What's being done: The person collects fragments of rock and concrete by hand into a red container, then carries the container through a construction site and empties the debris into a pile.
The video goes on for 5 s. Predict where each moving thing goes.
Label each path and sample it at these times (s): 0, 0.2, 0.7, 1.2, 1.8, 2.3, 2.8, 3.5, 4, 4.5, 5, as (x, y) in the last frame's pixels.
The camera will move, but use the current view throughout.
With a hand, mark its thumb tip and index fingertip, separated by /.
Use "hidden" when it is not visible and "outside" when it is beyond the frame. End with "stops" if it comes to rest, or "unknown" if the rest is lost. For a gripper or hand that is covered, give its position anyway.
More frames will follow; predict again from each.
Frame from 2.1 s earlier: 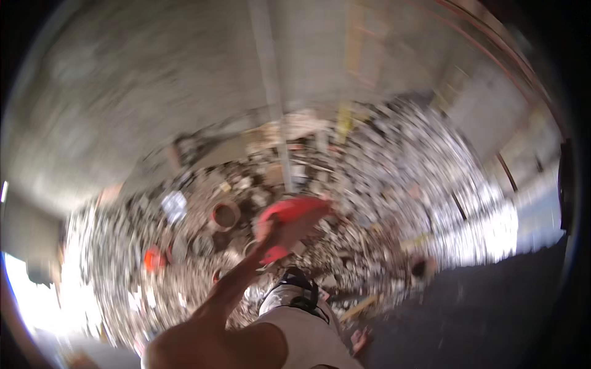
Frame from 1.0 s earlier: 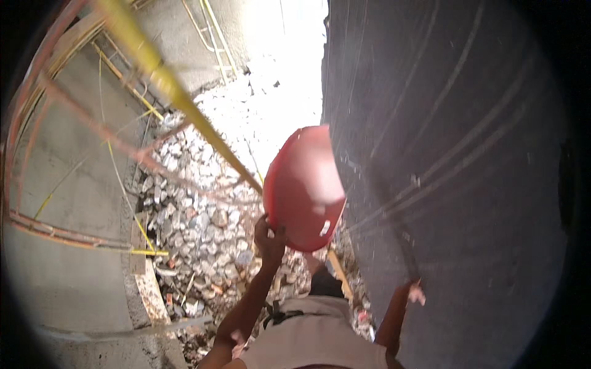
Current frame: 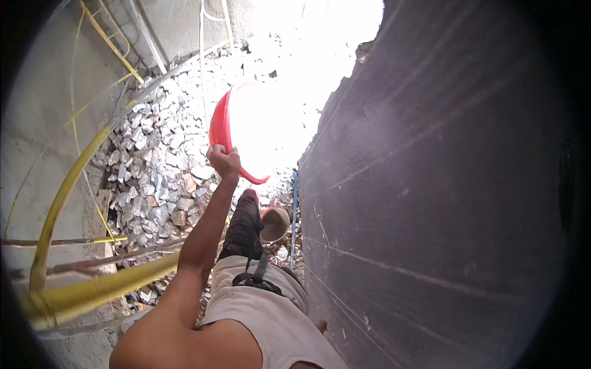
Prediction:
red plastic scoop basin: (240, 134) (234, 121) (237, 84) (241, 77) (244, 68) (240, 71) (232, 74) (220, 96) (238, 94) (250, 88) (238, 78)
large rough concrete chunk: hidden hidden (314, 100) (314, 100) (314, 100) (306, 89) (261, 66) hidden hidden hidden hidden
thick concrete slab piece: hidden hidden hidden (318, 84) (318, 84) (318, 84) (318, 84) (318, 84) (315, 83) (326, 80) (287, 59)
left hand: (234, 149)/(226, 153) (229, 130)/(224, 131) (227, 93)/(222, 93) (227, 81)/(222, 82) (233, 68)/(230, 68) (231, 71)/(228, 72) (227, 78)/(225, 79) (215, 95)/(216, 102) (230, 89)/(227, 96) (237, 87)/(233, 90) (235, 83)/(231, 84)
right hand: (329, 314)/(332, 317) (314, 243)/(323, 245) (288, 103)/(297, 105) (289, 82)/(293, 89) (319, 89)/(317, 96) (309, 76)/(311, 86) (259, 55)/(264, 58) (219, 70)/(220, 72) (304, 80)/(321, 76) (307, 84)/(321, 74) (279, 51)/(290, 50)

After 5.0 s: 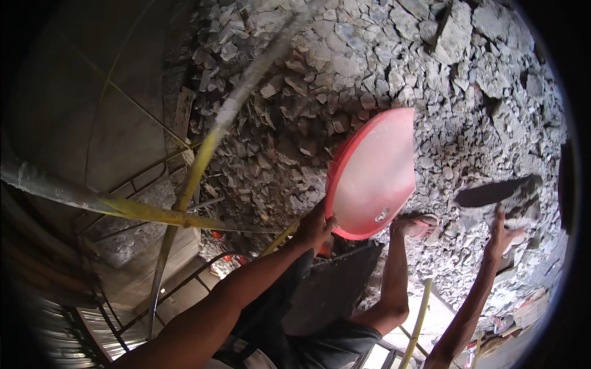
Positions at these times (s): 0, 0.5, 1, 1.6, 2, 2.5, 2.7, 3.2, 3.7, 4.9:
red plastic scoop basin: (372, 175) (340, 154) (340, 152) (382, 189) (384, 193) (381, 192) (379, 197) (376, 186) (394, 191) (388, 195)
thick concrete slab piece: (501, 201) (278, 97) hidden hidden hidden hidden hidden hidden hidden hidden
squarish concrete slab piece: (497, 269) (497, 269) (497, 269) (497, 269) (502, 274) (492, 272) (493, 225) (197, 175) hidden hidden
flat triangular concrete slab: hidden hidden hidden (495, 240) (495, 240) hidden hidden hidden hidden (493, 270)
left hand: (333, 219)/(332, 203) (306, 203)/(305, 199) (311, 206)/(308, 205) (340, 222)/(332, 214) (346, 220)/(337, 211) (334, 226)/(329, 218) (337, 231)/(336, 217) (338, 224)/(335, 217) (354, 223)/(346, 219) (346, 227)/(342, 216)
right hand: (499, 212)/(516, 215) (270, 91)/(300, 84) (249, 166)/(250, 140) (475, 279)/(473, 283) (489, 264)/(501, 277) (481, 275)/(484, 270) (487, 232)/(487, 224) (250, 178)/(263, 150) (474, 272)/(472, 273) (486, 285)/(480, 281)

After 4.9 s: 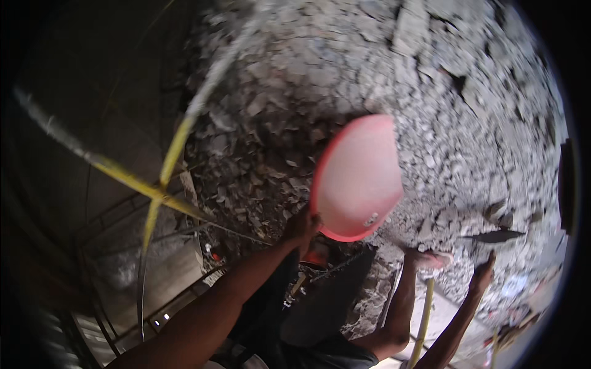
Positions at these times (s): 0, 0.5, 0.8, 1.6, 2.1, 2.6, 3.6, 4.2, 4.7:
red plastic scoop basin: (357, 178) (316, 176) (335, 155) (326, 162) (356, 165) (360, 170) (377, 169) (372, 176) (369, 164)
flat triangular concrete slab: (494, 237) (294, 108) (154, 162) hidden hidden hidden hidden hidden hidden
broad pale concrete fragment: hidden hidden hidden hidden hidden (486, 173) (484, 169) (429, 155) (375, 146)
small flat gray stone: hidden hidden hidden hidden hidden (502, 189) hidden hidden (394, 165)
small angular gray shard: hidden hidden hidden hidden (393, 196) hidden hidden hidden (405, 176)
left hand: (319, 216)/(315, 206) (294, 211)/(286, 189) (306, 210)/(304, 199) (298, 202)/(296, 182) (311, 205)/(307, 203) (304, 205)/(300, 203) (317, 195)/(316, 190) (327, 200)/(328, 194) (318, 186)/(320, 177)
right hand: (491, 257)/(484, 255) (284, 113)/(297, 118) (158, 214)/(166, 203) (372, 153)/(372, 145) (391, 195)/(396, 195) (491, 184)/(502, 194) (474, 169)/(495, 171) (472, 186)/(492, 195) (449, 179)/(461, 182)

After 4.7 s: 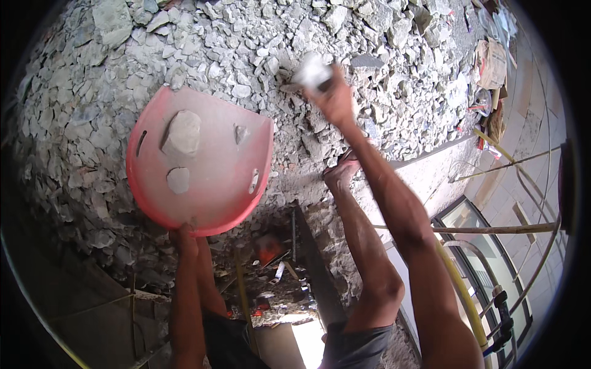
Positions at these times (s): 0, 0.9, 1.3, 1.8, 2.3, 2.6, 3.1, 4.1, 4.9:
red plastic scoop basin: (200, 161) (208, 159) (218, 168) (220, 167) (214, 168) (217, 161) stops
orange brick fragment with mortar: hidden (320, 69) (311, 68) (214, 143) stops
gray concrete fragment: hidden hidden (315, 149) (315, 149) (309, 145) (317, 149) (201, 169) stops
reddish-brown brick fragment: hidden hidden hidden hidden hidden (322, 117) (316, 111) (198, 193) (198, 193)
left hand: (188, 226)/(182, 215) (168, 207)/(157, 198) (199, 230)/(193, 222) (194, 215)/(190, 212) (182, 216)/(183, 215) (170, 212)/(168, 210) (169, 217)/(166, 208) (202, 280)/(198, 269) (200, 278)/(198, 270)
right hand: (300, 84)/(321, 70) (312, 82)/(318, 51) (313, 70)/(304, 54) (270, 167)/(286, 142) (317, 143)/(316, 146) (322, 147)/(317, 148) (297, 125)/(333, 101) (300, 82)/(330, 60) (306, 94)/(315, 82)

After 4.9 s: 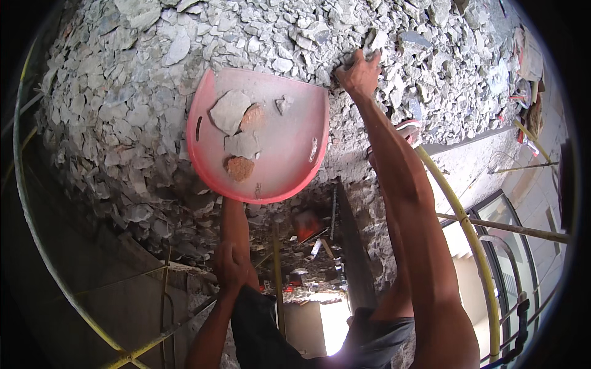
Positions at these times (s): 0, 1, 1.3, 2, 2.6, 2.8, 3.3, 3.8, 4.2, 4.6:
handful of blue-gray and pale stones: (349, 66) (251, 168) (251, 168) (251, 168) (251, 168) (251, 168) (251, 168) hidden hidden hidden
handful of gray rubble: hidden (365, 55) (318, 113) (263, 147) stops
handful of small concrete chips: hidden hidden hidden (301, 46) (290, 83) (274, 146) (269, 169) stops
flat pale angular stone: hidden hidden hidden (172, 50) (172, 50) (172, 50) (168, 57) (238, 175) stops
left hand: (235, 254)/(233, 246) (242, 250)/(238, 244) (238, 253)/(236, 249) (235, 254)/(229, 247) (230, 256)/(226, 249) (224, 258)/(219, 249) (217, 262)/(214, 253) (226, 260)/(223, 252) (238, 254)/(235, 250) (235, 255)/(235, 251)
right hand: (344, 71)/(353, 60) (372, 55)/(377, 42) (326, 120)/(334, 100) (295, 41)/(290, 27) (282, 88)/(276, 69) (254, 157)/(242, 131) (169, 54)/(163, 51) (277, 169)/(284, 151) (387, 92)/(409, 87) (376, 88)/(398, 77)

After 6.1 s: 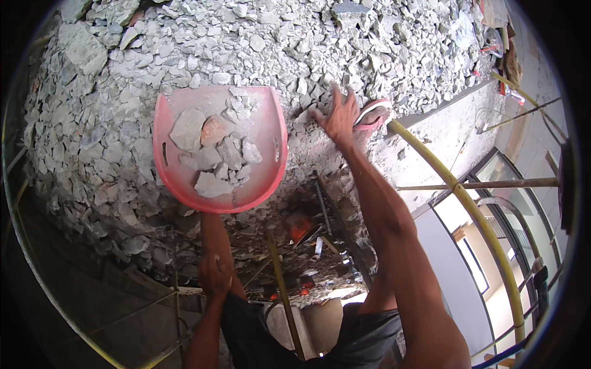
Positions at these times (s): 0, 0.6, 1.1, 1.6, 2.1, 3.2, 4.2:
handful of pale rubble: hidden (326, 67) (317, 73) (313, 77) (259, 117) (234, 151) (234, 151)
thin pale concrete fragments: hidden hidden hidden hidden (329, 104) (327, 103) (293, 125)
right hand: (311, 109)/(334, 83) (306, 76)/(326, 56) (305, 90)/(312, 58) (302, 87)/(308, 64) (248, 128)/(250, 106) (328, 116)/(320, 98) (288, 140)/(295, 106)

